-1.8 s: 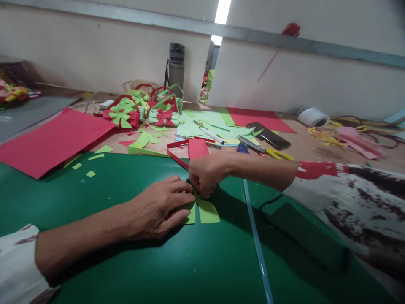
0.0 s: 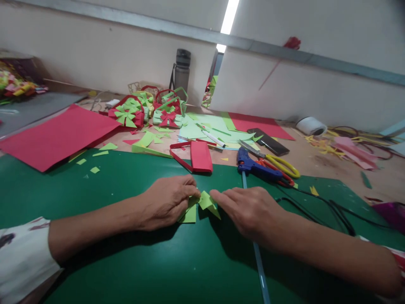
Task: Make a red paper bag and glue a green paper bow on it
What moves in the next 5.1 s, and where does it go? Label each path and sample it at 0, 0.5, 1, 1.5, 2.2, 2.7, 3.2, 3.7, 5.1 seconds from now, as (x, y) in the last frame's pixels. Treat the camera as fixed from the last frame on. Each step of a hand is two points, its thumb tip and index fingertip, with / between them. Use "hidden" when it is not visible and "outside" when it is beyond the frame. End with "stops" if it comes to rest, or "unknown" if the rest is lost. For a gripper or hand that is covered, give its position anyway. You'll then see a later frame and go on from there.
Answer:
right hand: (222, 204)/(212, 200) (216, 204)/(211, 203) (219, 202)/(212, 202) (220, 196)/(211, 191) (219, 213)/(218, 213) (219, 209)/(218, 213) (226, 219)/(220, 222) (216, 199)/(213, 202) (212, 210)/(209, 199)

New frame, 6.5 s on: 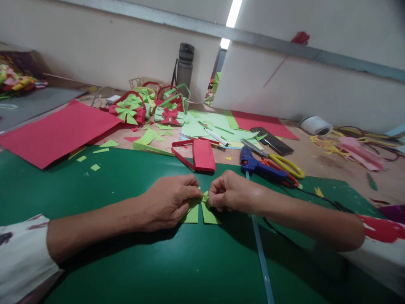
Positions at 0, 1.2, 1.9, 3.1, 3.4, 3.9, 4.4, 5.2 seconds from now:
left hand: (186, 200)/(203, 204) (185, 201)/(200, 205) (192, 204)/(199, 206) (187, 199)/(202, 196) (191, 201)/(196, 204) (188, 198)/(197, 202) (188, 204)/(200, 203) (207, 220)/(200, 213)
right hand: (213, 203)/(216, 207) (217, 201)/(217, 207) (215, 202)/(216, 208) (212, 209)/(208, 205) (210, 209)/(208, 206) (212, 210)/(208, 205) (216, 195)/(213, 200) (225, 188)/(216, 190)

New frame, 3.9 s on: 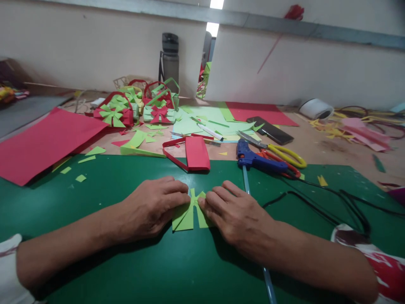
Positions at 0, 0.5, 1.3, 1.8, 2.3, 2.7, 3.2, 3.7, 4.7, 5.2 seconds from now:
green paper bow cutout: (193, 209) (195, 209) (204, 207) (200, 208) (195, 211) stops
blue hot glue gun: (253, 158) (253, 158) (253, 158) (253, 158) (253, 158) (253, 158) (254, 159) (273, 135) (248, 212) (244, 212)
left hand: (179, 203)/(191, 205) (181, 208)/(195, 206) (202, 225)/(196, 216) (204, 226)/(198, 216) (180, 201)/(185, 200) (182, 209)/(181, 211) (181, 204)/(180, 211) (180, 204)/(178, 210) (179, 208)/(183, 214) (179, 208)/(180, 215)
right hand: (207, 212)/(203, 207) (211, 196)/(208, 202) (220, 188)/(211, 190) (222, 206)/(201, 204) (217, 204)/(200, 201) (220, 196)/(199, 195) (263, 166)/(260, 154) (278, 146)/(275, 136) (248, 248)/(246, 251) (244, 247)/(252, 255)

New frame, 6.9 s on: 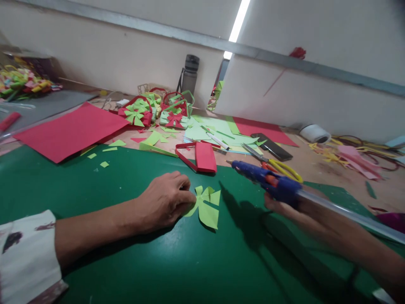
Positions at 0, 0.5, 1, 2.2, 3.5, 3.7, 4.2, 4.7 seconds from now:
blue hot glue gun: (272, 182) (259, 193) (245, 204) (249, 211) (248, 164) stops

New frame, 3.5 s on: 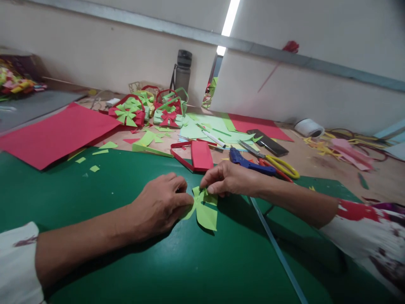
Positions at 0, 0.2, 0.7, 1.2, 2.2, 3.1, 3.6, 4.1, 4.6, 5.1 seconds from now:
left hand: (189, 201)/(189, 208) (187, 201)/(188, 208) (188, 202)/(189, 208) (188, 202)/(189, 209) (187, 202)/(195, 206) (189, 203)/(194, 206) (188, 204)/(195, 205) (175, 212)/(178, 211) (187, 206)/(201, 204) (198, 203)/(196, 212)
right hand: (208, 193)/(203, 191) (204, 195)/(205, 195) (205, 198)/(208, 198) (206, 195)/(204, 198) (207, 193)/(203, 199) (206, 194)/(202, 198) (202, 198)/(202, 194) (200, 199)/(200, 190) stops

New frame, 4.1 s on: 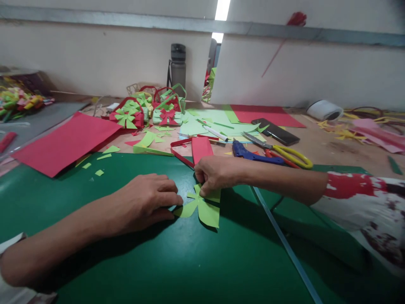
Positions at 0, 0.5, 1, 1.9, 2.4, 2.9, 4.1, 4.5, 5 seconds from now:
left hand: (175, 211)/(179, 210) (186, 204)/(201, 202) (198, 200)/(196, 210) (194, 199)/(195, 207) (190, 196)/(189, 205) (191, 196)/(191, 202) (192, 207)/(198, 206) stops
right hand: (201, 197)/(202, 187) (203, 196)/(202, 187) (203, 198)/(202, 188) (203, 197)/(202, 188) (206, 193)/(203, 188) (205, 194)/(202, 189) (203, 187)/(205, 182) (217, 228)/(214, 217) (209, 204)/(213, 216)

